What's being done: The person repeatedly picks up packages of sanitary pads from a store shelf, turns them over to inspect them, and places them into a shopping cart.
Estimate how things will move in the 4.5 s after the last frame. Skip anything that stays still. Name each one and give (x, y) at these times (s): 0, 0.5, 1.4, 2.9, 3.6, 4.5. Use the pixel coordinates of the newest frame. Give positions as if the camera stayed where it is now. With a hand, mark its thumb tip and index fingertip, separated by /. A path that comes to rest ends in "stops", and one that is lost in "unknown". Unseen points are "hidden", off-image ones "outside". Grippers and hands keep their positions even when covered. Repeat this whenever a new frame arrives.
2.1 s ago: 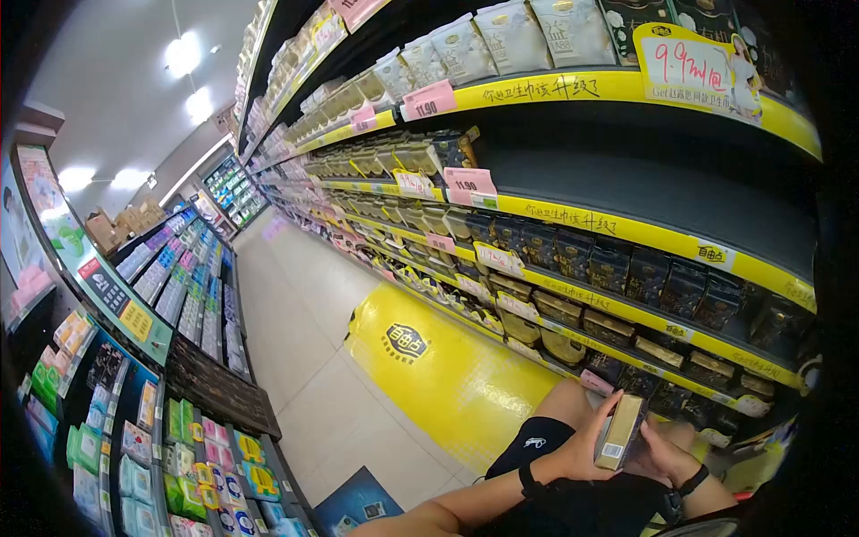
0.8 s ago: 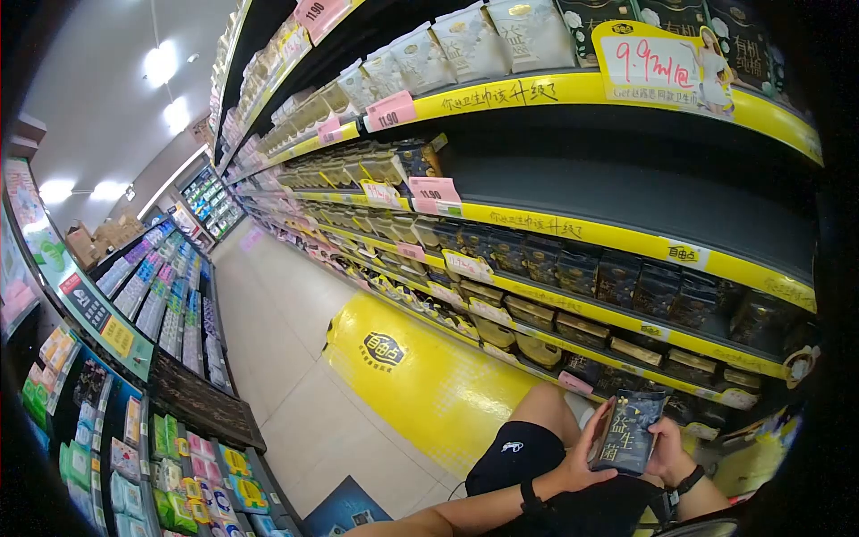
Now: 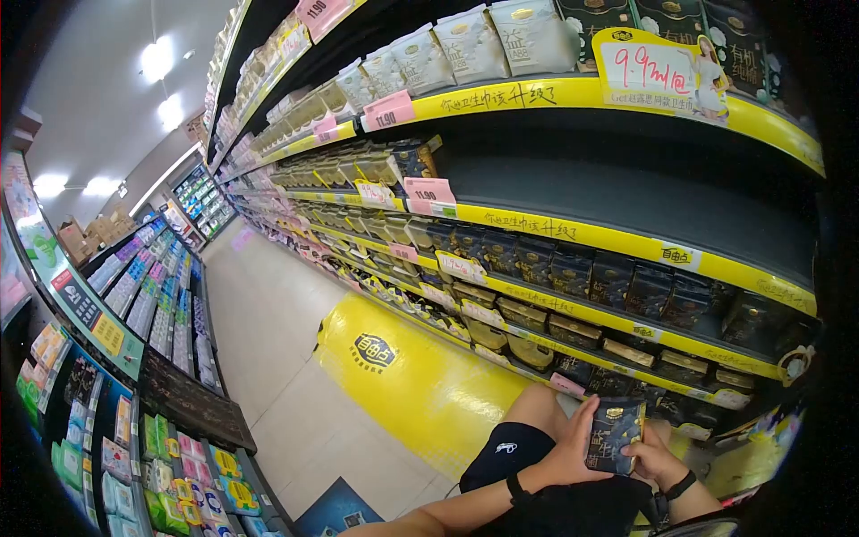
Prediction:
navy and gold sanitary pad pack: (615, 435) (616, 432) (592, 435) hidden hidden hidden
navy and gold sanitary pad pack: hidden hidden (795, 343) (795, 343) (791, 341) (597, 481)
left hand: (613, 465)/(597, 396) (615, 472)/(616, 410) (568, 447)/(573, 405) (578, 442)/(582, 444) (587, 457)/(589, 454) (572, 467)/(589, 470)
right hand: (621, 451)/(618, 422) (622, 435)/(604, 423) (568, 453)/(611, 423) (749, 358)/(763, 347) (782, 348)/(804, 337) (601, 464)/(602, 441)

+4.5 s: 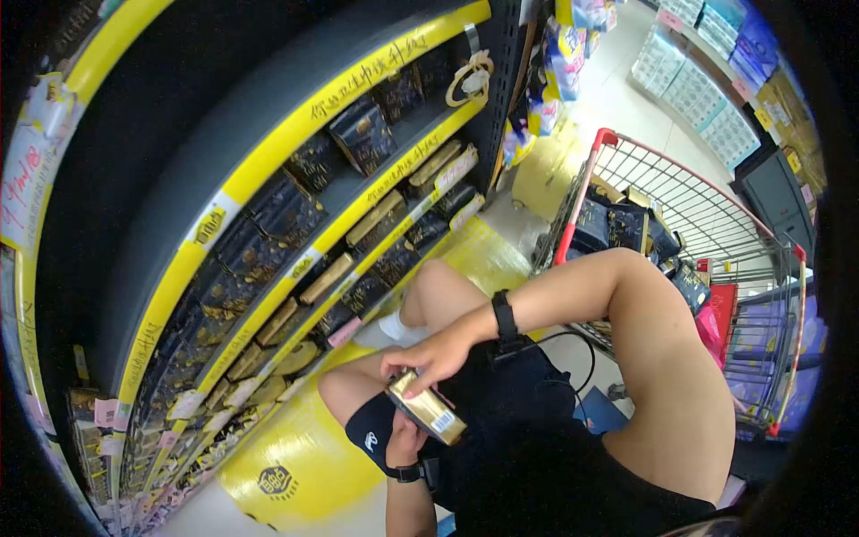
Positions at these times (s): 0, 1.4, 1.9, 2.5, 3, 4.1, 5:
navy and gold sanitary pad pack: (427, 407) (378, 363) (392, 365) (390, 363) (387, 357) (380, 361) (390, 361)
left hand: (400, 421)/(422, 385) (367, 397)/(366, 364) (400, 389)/(370, 361) (423, 378)/(359, 360) (420, 383)/(354, 367) (401, 387)/(355, 369) (423, 382)/(372, 373)
right hand: (408, 396)/(387, 377) (394, 341)/(369, 323) (389, 362)/(372, 332) (393, 353)/(366, 326) (381, 349)/(370, 324) (388, 352)/(362, 328) (389, 349)/(358, 324)

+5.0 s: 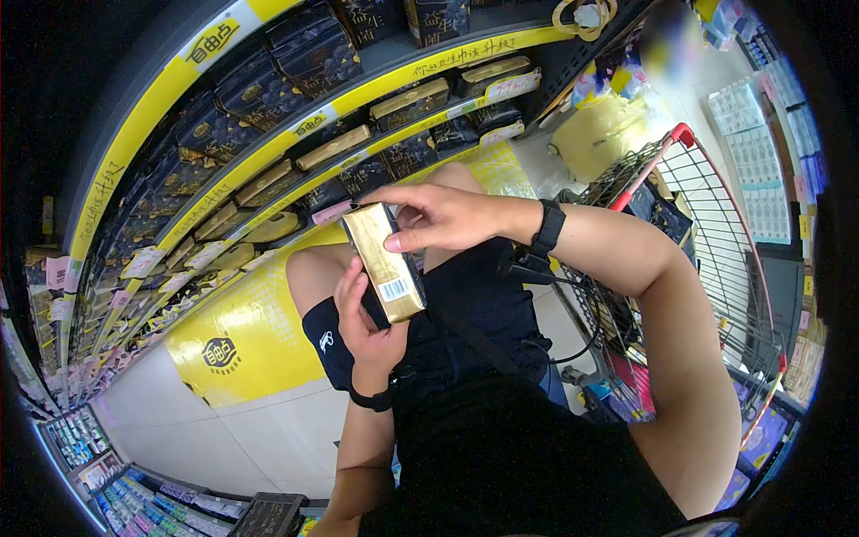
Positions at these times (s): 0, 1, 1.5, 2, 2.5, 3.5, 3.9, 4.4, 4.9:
navy and gold sanitary pad pack: (385, 263) (364, 267) (369, 263) (486, 177) (710, 359) hidden hidden hidden hidden
navy and gold sanitary pad pack: (438, 19) (438, 19) (438, 19) (438, 19) (438, 19) (433, 5) (399, 233) (380, 258) (388, 256)
left hand: (413, 300)/(358, 272) (404, 300)/(329, 260) (399, 298)/(343, 259) (399, 289)/(397, 281) (407, 289)/(404, 283) (406, 288)/(403, 281) (360, 271)/(377, 253) (358, 268)/(368, 252) (366, 265)/(372, 255)
right hand: (390, 249)/(360, 206) (404, 291)/(359, 204) (375, 307)/(390, 263) (465, 215)/(483, 187) (559, 264)/(609, 210) (415, 12)/outside (400, 200)/(403, 190) (379, 237)/(375, 226) (375, 258)/(371, 228)

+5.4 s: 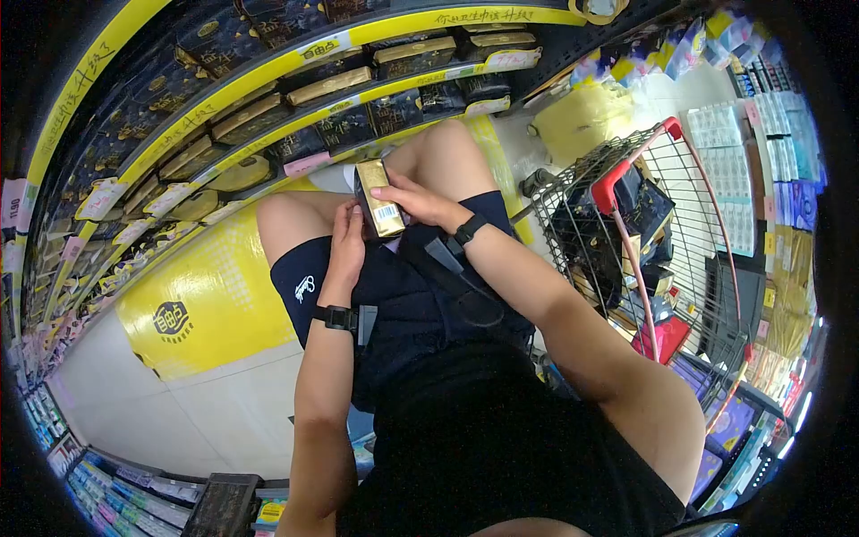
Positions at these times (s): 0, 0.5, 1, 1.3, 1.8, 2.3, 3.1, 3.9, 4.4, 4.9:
navy and gold sanitary pad pack: (380, 199) (377, 206) (371, 228) (403, 263) (422, 258) (411, 74) (289, 51) (272, 60) (288, 86) (287, 94)
left hand: (355, 207)/(364, 202) (361, 216)/(366, 206) (361, 235)/(357, 233) (398, 297)/(361, 259) (429, 332)/(376, 250) (333, 218)/(311, 127) (255, 114)/(256, 89) (271, 103)/(261, 83) (267, 104)/(272, 90) (291, 108)/(282, 86)
right hand: (373, 190)/(366, 172) (368, 199)/(364, 178) (364, 217)/(350, 201) (404, 246)/(376, 228) (430, 238)/(395, 199) (423, 32)/(358, 18) (308, 66)/(306, 47) (304, 75)/(307, 45) (308, 92)/(298, 72) (307, 97)/(298, 86)

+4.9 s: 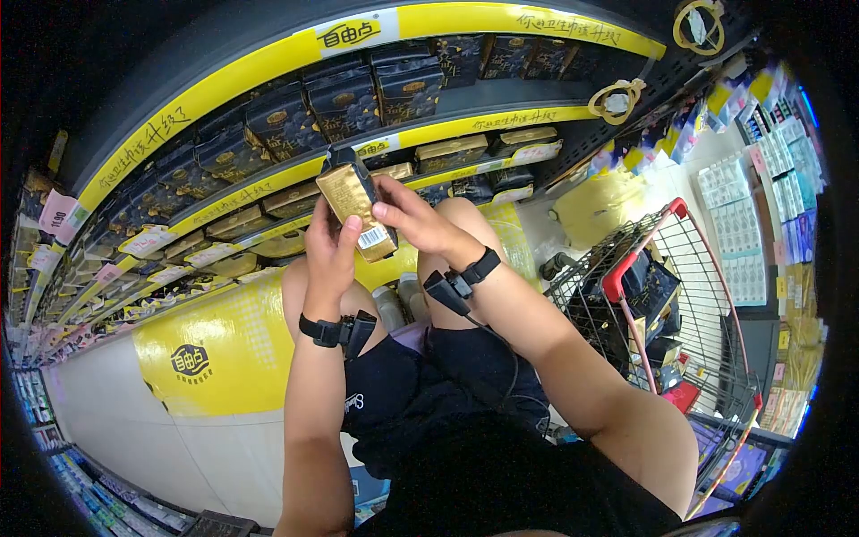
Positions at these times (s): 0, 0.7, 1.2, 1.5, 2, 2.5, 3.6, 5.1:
navy and gold sanitary pad pack: (357, 205) (471, 193) (714, 345) hidden hidden hidden hidden hidden
navy and gold sanitary pad pack: (407, 86) (407, 86) (407, 86) (407, 86) (416, 100) (385, 212) (397, 218) (377, 224)
left hand: (357, 215)/(346, 188) (324, 209)/(347, 194) (379, 202)/(398, 210) (396, 213)/(401, 217) (373, 218)/(372, 218) (422, 276)/(356, 192) (414, 251)/(381, 171) (373, 216)/(340, 181)
right hand: (371, 206)/(359, 189) (482, 225)/(464, 183) (619, 270)/(572, 232) (501, 165)/(509, 135) (440, 128)/(434, 77) (402, 159)/(388, 147) (401, 180)/(386, 158) (387, 234)/(385, 178)

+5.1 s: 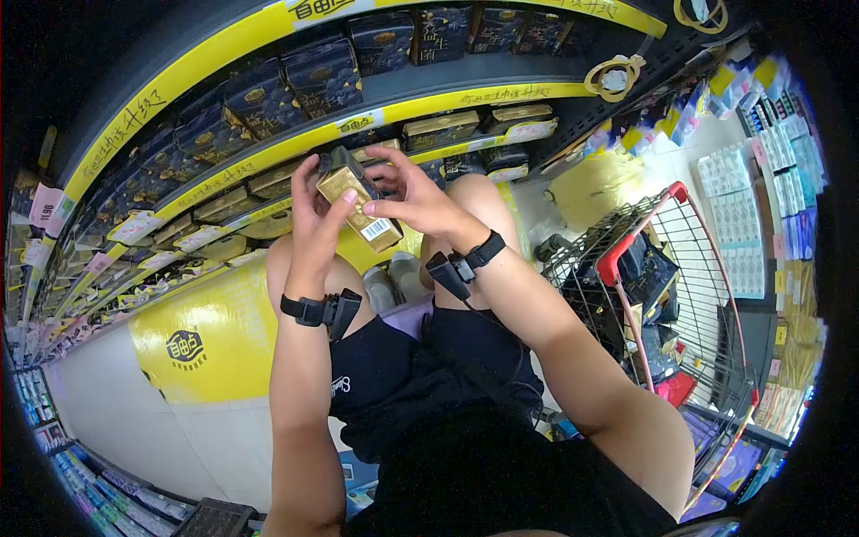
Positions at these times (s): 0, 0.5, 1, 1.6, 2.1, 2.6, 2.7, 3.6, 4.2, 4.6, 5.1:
navy and gold sanitary pad pack: (358, 201) (352, 206) (350, 212) (359, 191) (357, 191) (361, 173) (357, 172) (351, 177) (355, 172) (355, 190) (362, 180)
left hand: (351, 192)/(319, 157) (343, 186)/(307, 158) (331, 191)/(319, 155) (342, 188)/(318, 155) (341, 186)/(315, 158) (337, 177)/(319, 158) (334, 177)/(325, 158) (331, 182)/(336, 159) (328, 177)/(328, 165) (360, 191)/(346, 175) (326, 179)/(336, 170)
right hand: (366, 211)/(366, 153) (356, 222)/(354, 171) (368, 182)/(344, 197) (386, 158)/(356, 178) (383, 158)/(354, 178) (382, 158)/(369, 160) (377, 167)/(376, 161) (390, 158)/(383, 159) (390, 157)/(377, 153) (371, 178)/(363, 167) (380, 168)/(365, 167)

